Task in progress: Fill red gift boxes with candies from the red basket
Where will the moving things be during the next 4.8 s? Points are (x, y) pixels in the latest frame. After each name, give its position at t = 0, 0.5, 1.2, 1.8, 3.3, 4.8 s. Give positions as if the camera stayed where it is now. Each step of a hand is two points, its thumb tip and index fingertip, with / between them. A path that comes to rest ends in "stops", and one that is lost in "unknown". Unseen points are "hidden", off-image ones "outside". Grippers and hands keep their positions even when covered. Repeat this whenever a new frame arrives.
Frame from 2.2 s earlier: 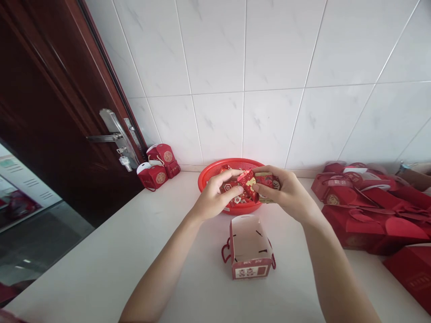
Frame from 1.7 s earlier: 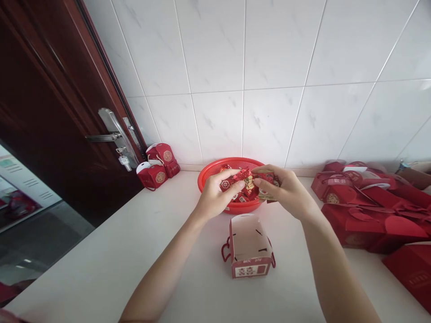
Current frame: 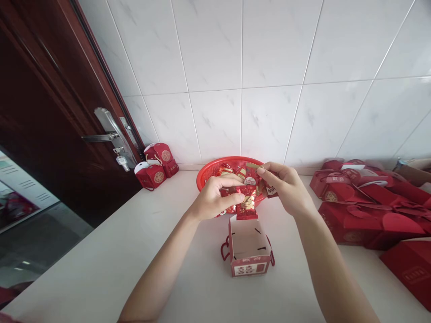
large red snack packet with gold lettering: (230, 197) (230, 195) (230, 195) (230, 196) (213, 188) (223, 194)
red candy packet with gold emblem: (247, 204) (244, 202) (246, 201) (245, 201) (232, 190) (242, 193)
red and tan candy packet: (251, 175) (249, 175) (250, 174) (252, 174) (245, 246) (245, 246)
dark red candy packet with white label: (271, 189) (270, 190) (271, 181) (272, 180) (267, 205) (243, 257)
left hand: (246, 196)/(249, 196) (244, 196)/(249, 191) (243, 194)/(249, 191) (242, 194)/(249, 191) (227, 186)/(231, 182) (240, 190)/(246, 185)
right hand: (255, 167)/(259, 180) (255, 168)/(258, 179) (256, 167)/(261, 156) (255, 169)/(261, 172) (256, 188)/(253, 195) (243, 200)/(244, 196)

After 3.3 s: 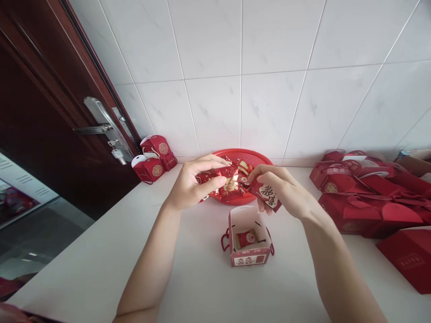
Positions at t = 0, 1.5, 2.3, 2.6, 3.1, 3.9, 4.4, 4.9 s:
large red snack packet with gold lettering: (212, 179) (223, 186) (226, 193) (226, 193) (226, 191) (219, 181) (227, 176) (236, 179)
red candy packet with gold emblem: (232, 181) (243, 184) (251, 181) (252, 181) (249, 175) (253, 189) (248, 217) (242, 238)
dark red candy packet with white label: (269, 196) (244, 248) (244, 248) (244, 248) (244, 248) (244, 248) (244, 248) hidden
left hand: (227, 177)/(231, 174) (240, 182)/(246, 177) (244, 186)/(244, 191) (243, 186)/(243, 193) (244, 183)/(240, 193) (221, 169)/(232, 169) (227, 171)/(233, 162) (235, 176)/(240, 162)
right hand: (257, 180)/(253, 186) (243, 192)/(244, 188) (250, 167)/(255, 175) (254, 165)/(258, 176) (253, 159)/(256, 170) (253, 173)/(257, 182) (254, 204)/(251, 208) (248, 190)/(250, 193)

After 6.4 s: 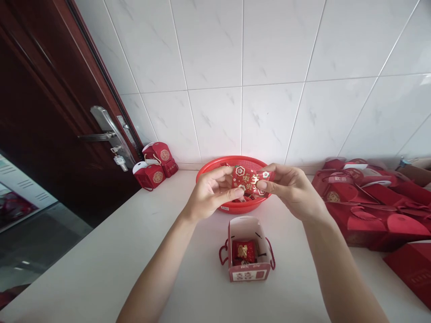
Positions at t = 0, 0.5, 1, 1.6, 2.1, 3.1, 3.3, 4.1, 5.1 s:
large red snack packet with gold lettering: (251, 181) (247, 187) (245, 189) (246, 189) (246, 191) (245, 179) stops
left hand: (248, 194)/(246, 178) (244, 186)/(246, 177) (246, 187)/(248, 186) (247, 186)/(250, 184) (248, 186)/(251, 182) (244, 181)/(246, 177) (248, 188)/(247, 179) (248, 191)/(247, 186) (251, 195)/(247, 185)
right hand: (258, 185)/(257, 179) (252, 189)/(251, 185) (247, 187)/(248, 188) (248, 181)/(249, 186) (246, 183)/(247, 180) (254, 174)/(258, 180) (257, 171)/(258, 175) (257, 191)/(260, 181) (257, 194)/(260, 184)

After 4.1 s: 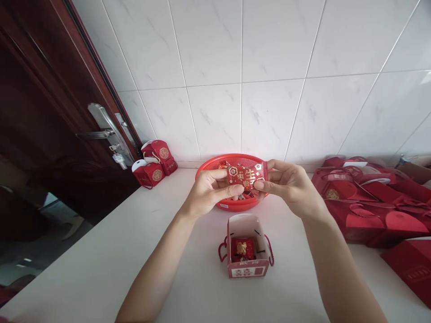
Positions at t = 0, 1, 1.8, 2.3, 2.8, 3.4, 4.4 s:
large red snack packet with gold lettering: (246, 177) (247, 178) (249, 185) (252, 187) (254, 185) (252, 176) (259, 203)
left hand: (247, 188)/(246, 183) (250, 193)/(246, 182) (248, 182)/(248, 189) (246, 180)/(240, 195) (246, 178)/(232, 198) (248, 181)/(245, 191) (240, 227)/(236, 229)
right hand: (256, 188)/(259, 179) (256, 191)/(260, 181) (256, 186)/(256, 182) (258, 177)/(257, 180) (260, 175)/(265, 180) (260, 169)/(260, 177) (257, 196)/(259, 199)

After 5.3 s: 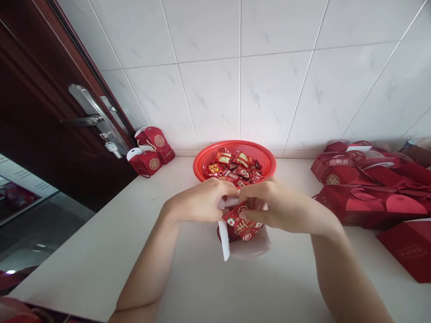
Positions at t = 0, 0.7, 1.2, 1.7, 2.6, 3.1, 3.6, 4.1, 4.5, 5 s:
red gift box with cord handles: (245, 231) (240, 227) (240, 230) (248, 223) (250, 215) (250, 222) (249, 223) (249, 225) stops
large red snack packet with gold lettering: (241, 223) (238, 229) (240, 232) (248, 220) (248, 220) hidden hidden hidden hidden hidden
left hand: (227, 214)/(238, 213) (225, 213)/(234, 212) (227, 215)/(238, 214) (230, 208)/(242, 208) (243, 209)/(248, 191) (248, 209)/(253, 203) (246, 213)/(240, 205) (245, 214)/(247, 207) stops
right hand: (247, 211)/(238, 216) (250, 211)/(243, 222) (251, 224)/(247, 234) (258, 207)/(254, 212) (268, 201)/(272, 202) (263, 216)/(267, 210) (261, 219)/(267, 212) (258, 220)/(260, 211) (257, 221)/(259, 214) (258, 222)/(253, 213)

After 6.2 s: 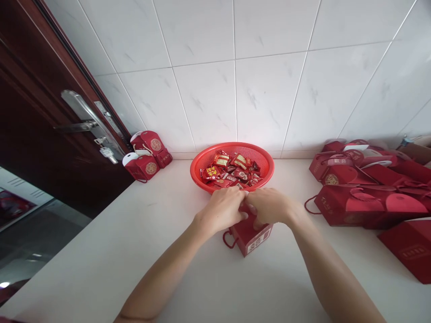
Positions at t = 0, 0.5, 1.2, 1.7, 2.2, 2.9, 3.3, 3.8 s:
left hand: (242, 214)/(243, 211) (244, 212)/(241, 213) (245, 215)/(247, 199) unknown
right hand: (259, 226)/(254, 217) (264, 220)/(265, 217) (267, 223)/(268, 213) (259, 224)/(265, 213) (263, 218)/(260, 218) (260, 219)/(254, 222) (258, 226)/(259, 222) (260, 226)/(263, 224)

